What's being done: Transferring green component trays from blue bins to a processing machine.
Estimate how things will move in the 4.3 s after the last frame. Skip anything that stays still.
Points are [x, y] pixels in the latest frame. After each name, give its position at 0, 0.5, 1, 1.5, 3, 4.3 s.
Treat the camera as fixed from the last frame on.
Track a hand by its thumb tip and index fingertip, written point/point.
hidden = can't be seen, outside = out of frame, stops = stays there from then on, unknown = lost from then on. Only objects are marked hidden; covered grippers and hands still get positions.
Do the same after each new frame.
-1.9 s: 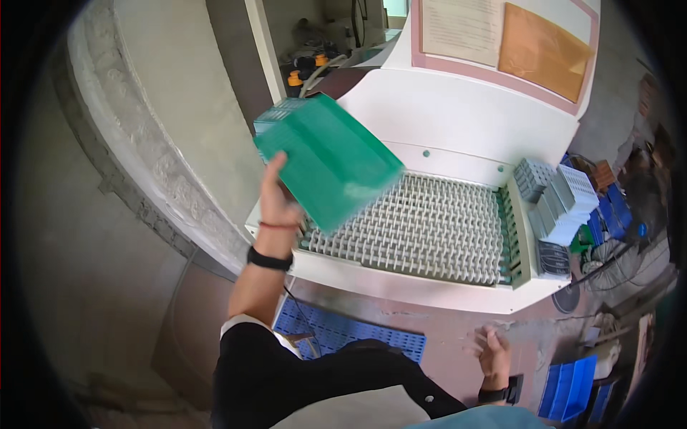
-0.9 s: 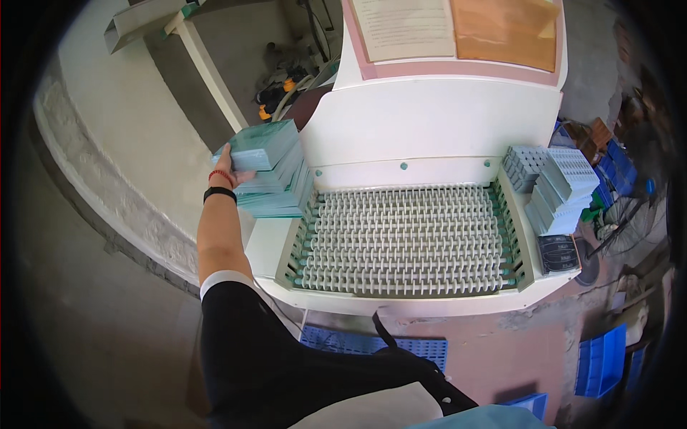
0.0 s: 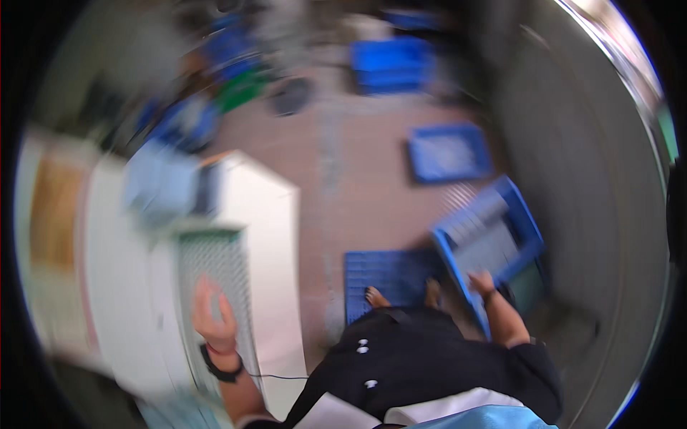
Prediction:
stack of green slotted boards: hidden hidden [518, 260] [519, 257] [492, 282] [424, 272]
left hand: [218, 298]/[213, 288] [375, 292]/[374, 291] [344, 308]/[342, 311] [343, 300]/[340, 303] [358, 304]/[354, 307] [396, 291]/[402, 262]
right hand: [469, 278]/[472, 285] [488, 330]/[485, 336] [509, 273]/[511, 280] [505, 265]/[515, 271] [482, 289]/[489, 297] [455, 292]/[445, 266]

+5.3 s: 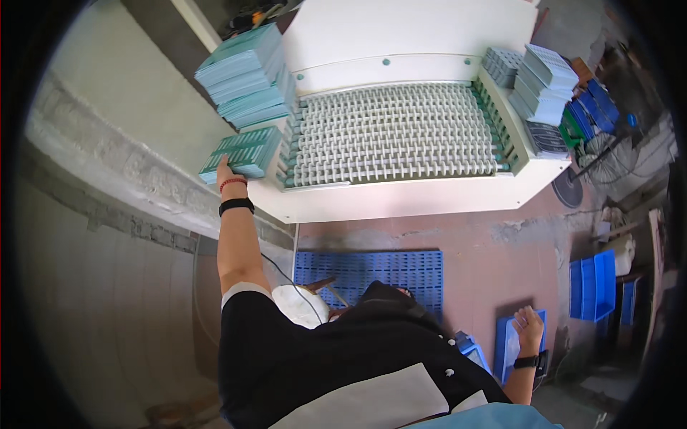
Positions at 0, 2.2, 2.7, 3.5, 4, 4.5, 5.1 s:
stack of green slotted boards: hidden [410, 415] [414, 412] [386, 399] [454, 398] [469, 222] [233, 131]
right hand: [532, 311]/[527, 313] [406, 404]/[397, 411] [412, 400]/[403, 406] [371, 398]/[372, 397] [430, 410]/[440, 407] [508, 331]/[516, 279] [530, 354]/[524, 353]

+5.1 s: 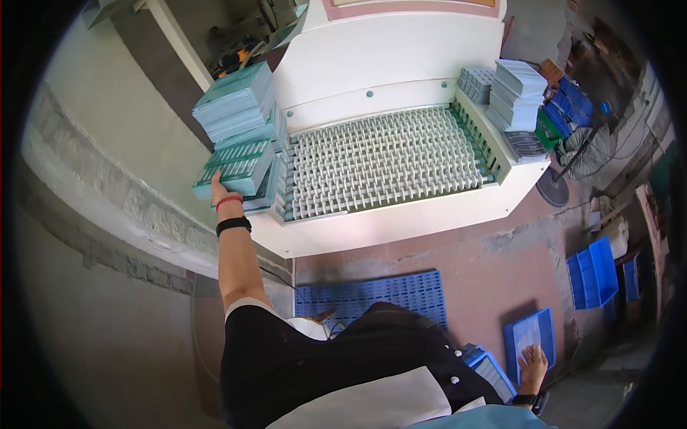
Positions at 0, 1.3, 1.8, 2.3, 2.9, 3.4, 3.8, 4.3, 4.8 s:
stack of green slotted boards: [234, 168] hidden hidden hidden hidden hidden hidden hidden [248, 181]
stack of green slotted boards: hidden hidden outside outside outside [421, 422] outside [506, 365] [382, 191]
left hand: [220, 170]/[225, 171] [427, 262]/[419, 260] [420, 244]/[413, 242] [410, 241]/[404, 240] [412, 241]/[406, 239] [405, 245]/[401, 245] [448, 308]/[446, 307] [509, 343]/[506, 350] [335, 188]/[346, 178]
right hand: [541, 350]/[535, 350] outside [406, 428]/outside [416, 428]/outside [424, 425]/outside [399, 420]/[397, 419] outside [480, 393]/[490, 383] [527, 295]/[520, 283]

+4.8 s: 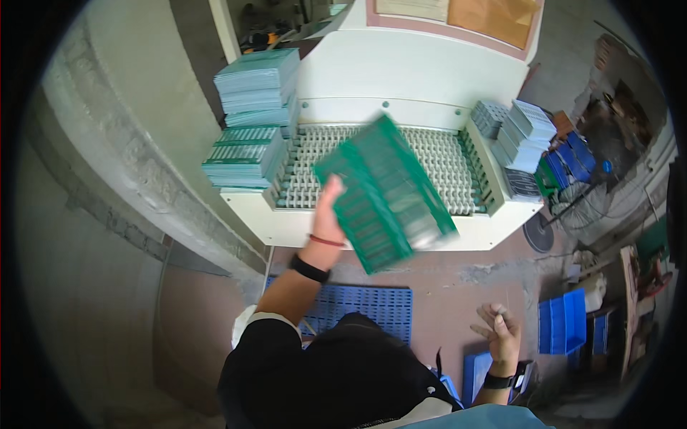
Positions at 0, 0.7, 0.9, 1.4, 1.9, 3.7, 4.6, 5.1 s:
stack of green slotted boards: [384, 194] [236, 133] [233, 133] hidden hidden hidden [253, 150] [253, 150]
stack of green slotted boards: hidden hidden hidden hidden outside outside [464, 336] [266, 145]
left hand: [338, 183]/[350, 175] [206, 136]/[214, 141] [203, 139]/[213, 155] [393, 196]/[382, 199] [417, 300]/[411, 293] [413, 315]/[407, 314] [454, 312]/[462, 314] [218, 148]/[228, 142]
right hand: [501, 323]/[496, 311] [456, 427]/[461, 426] [437, 425]/[444, 422] [397, 426]/outside outside outside [477, 375]/[471, 356] [479, 377]/[472, 380]

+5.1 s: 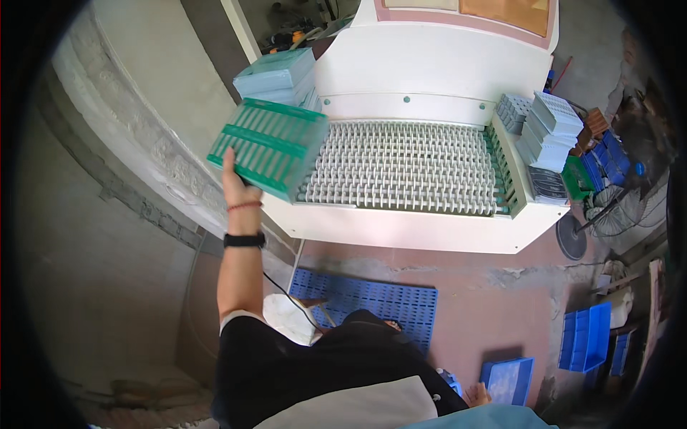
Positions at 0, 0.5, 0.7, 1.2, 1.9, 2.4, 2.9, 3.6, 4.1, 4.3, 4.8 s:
stack of green slotted boards: [268, 147] [245, 123] [251, 126] hidden hidden hidden hidden hidden hidden hidden hidden
stack of green slotted boards: hidden hidden hidden hidden outside outside outside outside outside outside [429, 412]
left hand: [231, 150]/[242, 143] [215, 127]/[224, 133] [223, 127]/[230, 156] [406, 257]/[398, 258] [406, 293]/[403, 287] [410, 288]/[401, 279] [412, 285]/[404, 279] [407, 292]/[405, 285] [413, 302]/[407, 299] [414, 317]/[411, 312] [445, 392]/[441, 393]
right hand: [486, 388]/[479, 391] [475, 414]/[471, 411] [461, 407]/[462, 408] [399, 421]/[393, 424] outside outside outside outside outside [331, 426]/[330, 427] [399, 422]/[407, 421]

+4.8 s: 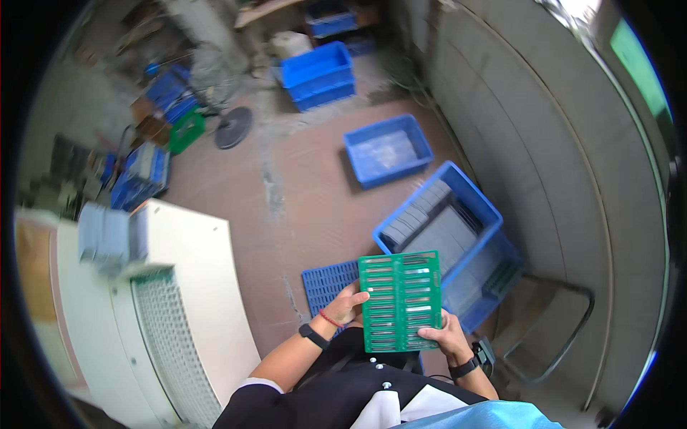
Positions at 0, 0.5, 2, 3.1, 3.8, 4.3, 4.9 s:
stack of green slotted boards: [400, 301] [188, 404] hidden hidden hidden hidden hidden
stack of green slotted boards: [501, 278] [501, 278] [501, 278] [509, 270] [507, 271] [491, 297] [389, 276]
left hand: [366, 296]/[377, 287] [198, 418]/[189, 400] [276, 369]/[278, 371] [251, 358]/[248, 362] [269, 345]/[265, 350] [289, 337]/[289, 342] [341, 296]/[345, 287]
right hand: [420, 335]/[421, 317] [323, 257]/[322, 261] [444, 301]/[445, 297] [491, 290]/[505, 292] [493, 289]/[493, 295] [484, 326]/[483, 325] [414, 303]/[405, 299]

